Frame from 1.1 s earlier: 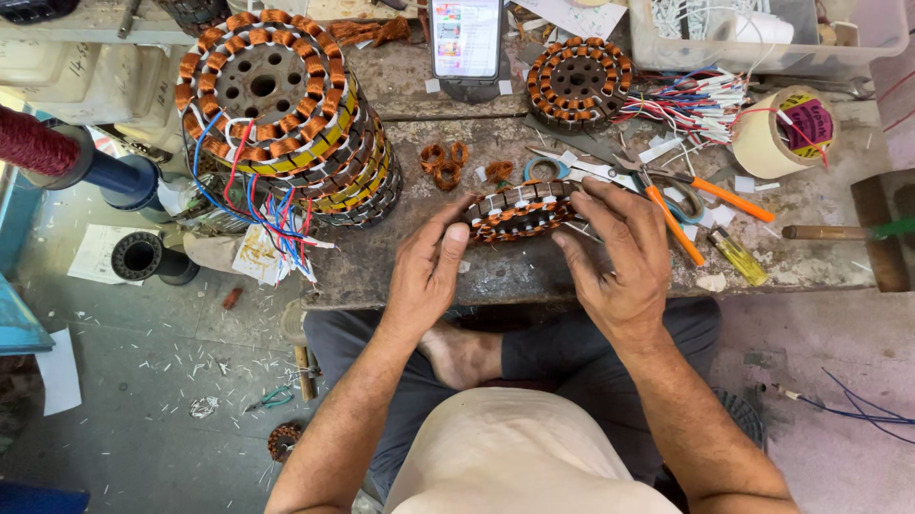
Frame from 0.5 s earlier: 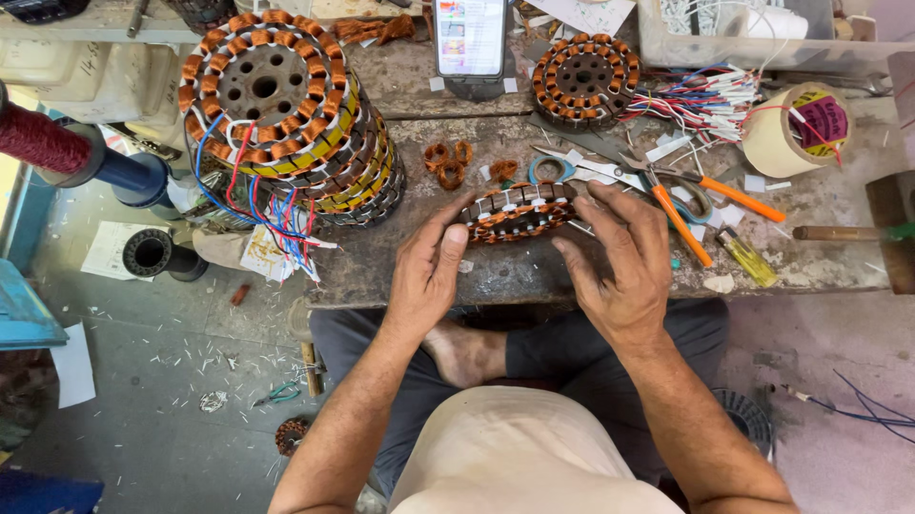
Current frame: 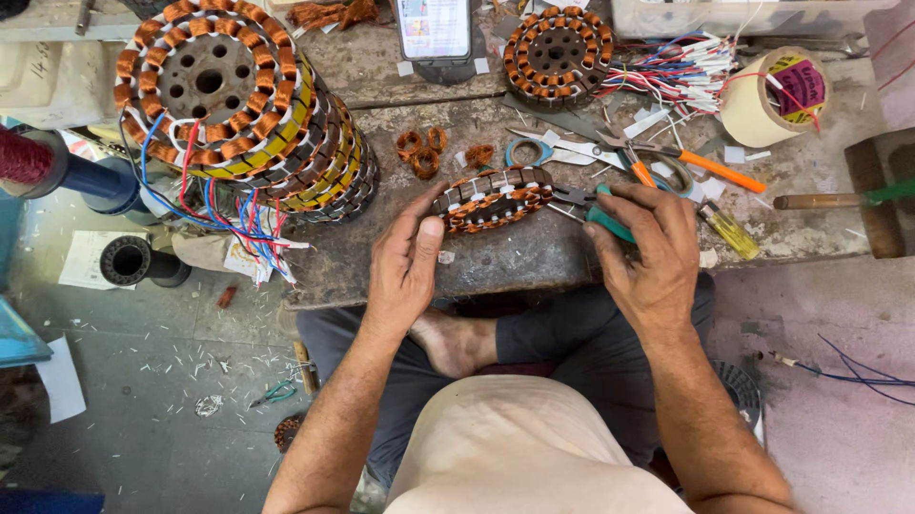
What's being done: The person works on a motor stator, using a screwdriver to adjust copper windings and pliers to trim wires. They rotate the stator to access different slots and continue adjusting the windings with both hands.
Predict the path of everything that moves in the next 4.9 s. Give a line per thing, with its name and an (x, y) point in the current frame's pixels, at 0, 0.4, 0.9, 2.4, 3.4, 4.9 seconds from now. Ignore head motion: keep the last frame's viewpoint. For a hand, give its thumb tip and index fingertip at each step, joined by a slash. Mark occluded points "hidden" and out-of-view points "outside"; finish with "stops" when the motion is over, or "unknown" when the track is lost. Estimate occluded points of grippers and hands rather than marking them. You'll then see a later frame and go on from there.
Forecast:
copper-wound motor stator with white insulation: (493, 200) (490, 200) (486, 202) (372, 208) (364, 214) (384, 209)
left hand: (436, 222)/(438, 188) (432, 222)/(436, 186) (426, 223)/(430, 187) (339, 254)/(319, 223) (338, 263)/(313, 241) (349, 249)/(335, 244)
right hand: (588, 228)/(607, 197) (585, 232)/(604, 198) (583, 235)/(602, 199) (421, 214)/(423, 167) (411, 219)/(416, 170) (423, 238)/(445, 173)

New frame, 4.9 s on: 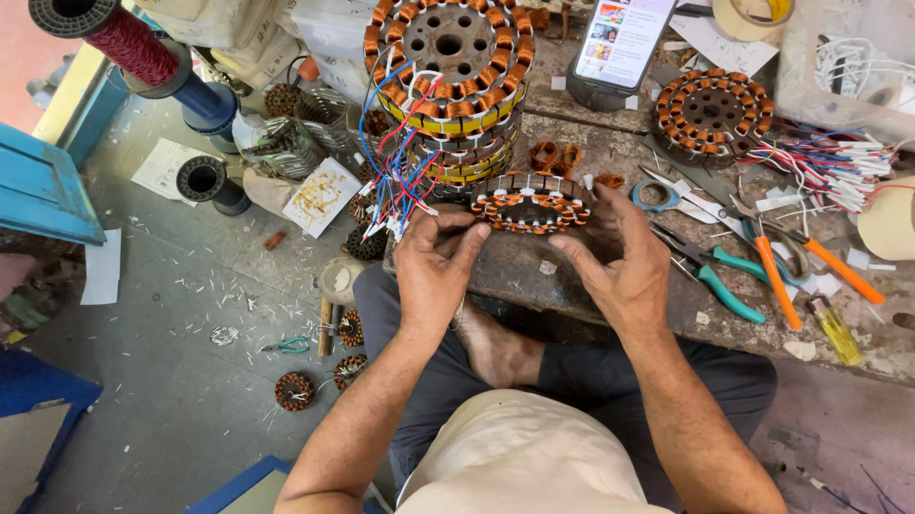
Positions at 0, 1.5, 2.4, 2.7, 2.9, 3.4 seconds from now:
copper-wound motor stator with white insulation: (530, 203) (579, 219) (595, 218) (603, 218) (599, 219) (595, 216)
teal-handled pliers: (713, 268) (713, 268) (671, 324) (562, 282) (554, 265) (558, 272)
left hand: (484, 229)/(470, 220) (529, 249)/(520, 217) (543, 249)/(534, 220) (550, 253)/(538, 222) (546, 249)/(535, 217) (535, 256)/(527, 216)
right hand: (555, 242)/(603, 188) (611, 236)/(640, 198) (686, 369)/(713, 354) (557, 322)/(572, 305) (525, 305)/(537, 277) (590, 314)/(613, 294)

